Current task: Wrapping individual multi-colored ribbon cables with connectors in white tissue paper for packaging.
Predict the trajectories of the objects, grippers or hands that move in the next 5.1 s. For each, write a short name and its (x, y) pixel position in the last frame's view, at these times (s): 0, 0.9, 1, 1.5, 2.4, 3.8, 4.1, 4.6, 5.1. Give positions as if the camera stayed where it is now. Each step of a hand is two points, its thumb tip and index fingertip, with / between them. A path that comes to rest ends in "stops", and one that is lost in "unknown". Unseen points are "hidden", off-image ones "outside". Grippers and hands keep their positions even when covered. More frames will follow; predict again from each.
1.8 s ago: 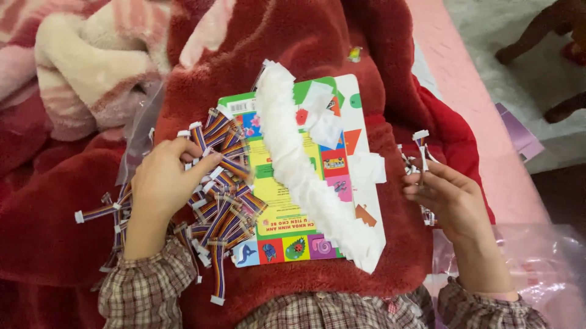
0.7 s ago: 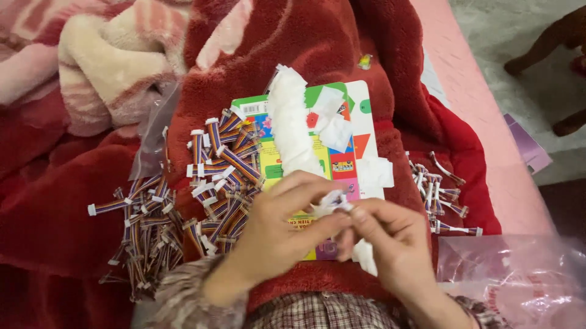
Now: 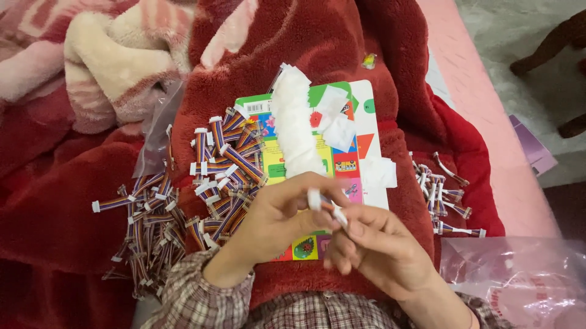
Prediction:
tissue-wrapped ribbon cable: (333, 211) (444, 160) (437, 187) hidden hidden hidden hidden hidden hidden
multi-colored ribbon cable with white connectors: hidden hidden hidden hidden (294, 192) (379, 160) (376, 86) (348, 76) (349, 76)
left hand: (330, 220)/(341, 187) (221, 172)/(217, 158) (214, 176)/(211, 167) (235, 182)/(223, 181) (282, 197)/(284, 154) (328, 108)/(330, 103) (323, 97)/(326, 94) (323, 93)/(327, 95) (328, 97)/(326, 91)
right hand: (351, 222)/(330, 218) (437, 181)/(431, 184) (439, 193)/(439, 194) (456, 161)/(443, 184) (310, 213)/(298, 217) (382, 165)/(372, 166) (371, 102)/(366, 104) (355, 88)/(347, 94) (353, 88)/(346, 95)

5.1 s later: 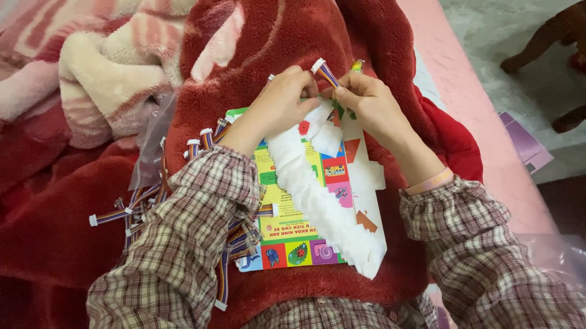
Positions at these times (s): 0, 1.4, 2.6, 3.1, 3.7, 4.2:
multi-colored ribbon cable with white connectors: (331, 80) (353, 170) (358, 150) (426, 139) (413, 153) (423, 140)
small white tissue square: (320, 112) (334, 196) (351, 165) (406, 151) (398, 166) hidden
small white tissue square: (318, 115) (333, 202) (292, 192) (357, 172) (362, 169) (362, 169)
left hand: (314, 102)/(312, 97) (317, 204)/(305, 190) (283, 192)/(272, 176) (344, 170)/(342, 156) (358, 167)/(343, 142) (344, 178)/(338, 173)
right hand: (337, 92)/(330, 98) (361, 188)/(343, 186) (365, 166)/(358, 168) (433, 149)/(424, 152) (421, 158)/(409, 170) (428, 143)/(416, 153)

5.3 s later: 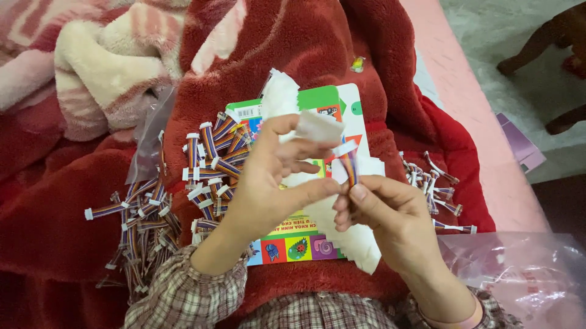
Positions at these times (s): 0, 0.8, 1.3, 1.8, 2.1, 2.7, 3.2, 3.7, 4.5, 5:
multi-colored ribbon cable with white connectors: (352, 176) (349, 181) (341, 183) (342, 182) (343, 182) (342, 181) (339, 180) (342, 199) (332, 215) (340, 222)
small white tissue square: (319, 128) (324, 185) (337, 199) (335, 198) (335, 199) (337, 199) (332, 192) (336, 194) (330, 211) (340, 222)
left hand: (334, 195)/(314, 132) (318, 194)/(320, 181) (345, 201)/(332, 200) (343, 199)/(331, 200) (347, 207)/(334, 204) (345, 203)/(332, 203) (343, 198)/(334, 199) (320, 190)/(321, 188) (324, 227)/(320, 223) (332, 234)/(326, 233)
right hand: (357, 194)/(342, 193) (356, 201)/(346, 197) (350, 206)/(341, 190) (351, 208)/(341, 192) (349, 209)/(341, 195) (350, 209)/(341, 191) (352, 208)/(344, 192) (352, 220)/(356, 210) (341, 232)/(347, 226) (350, 228)/(343, 219)

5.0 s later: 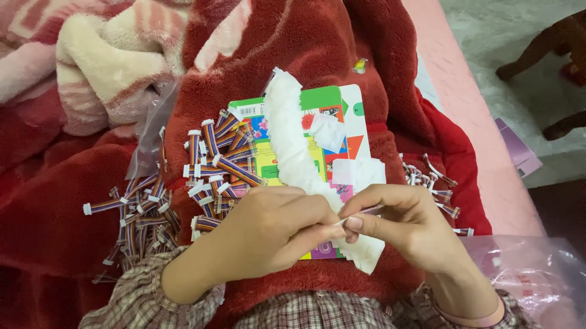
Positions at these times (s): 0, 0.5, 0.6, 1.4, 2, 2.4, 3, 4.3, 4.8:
multi-colored ribbon cable with white connectors: (342, 220) (337, 217) (334, 218) (334, 213) (332, 211) (332, 213) (344, 213) (344, 220) (349, 222)
small white tissue square: (342, 220) (339, 216) (337, 216) (334, 212) (331, 209) (330, 211) (342, 211) (342, 219) (345, 221)
left hand: (335, 232)/(329, 231) (330, 226)/(321, 223) (327, 226)/(320, 222) (325, 219)/(322, 216) (322, 219)/(322, 212) (325, 221)/(325, 212) (330, 218)/(339, 208) (340, 226)/(330, 226) (337, 222)/(347, 209)
right hand: (352, 226)/(345, 217) (354, 228)/(349, 212) (349, 231)/(346, 215) (349, 223)/(344, 209) (346, 223)/(341, 208) (346, 224)/(341, 211) (350, 223)/(360, 210) (351, 231)/(354, 223) (352, 238)/(363, 223)

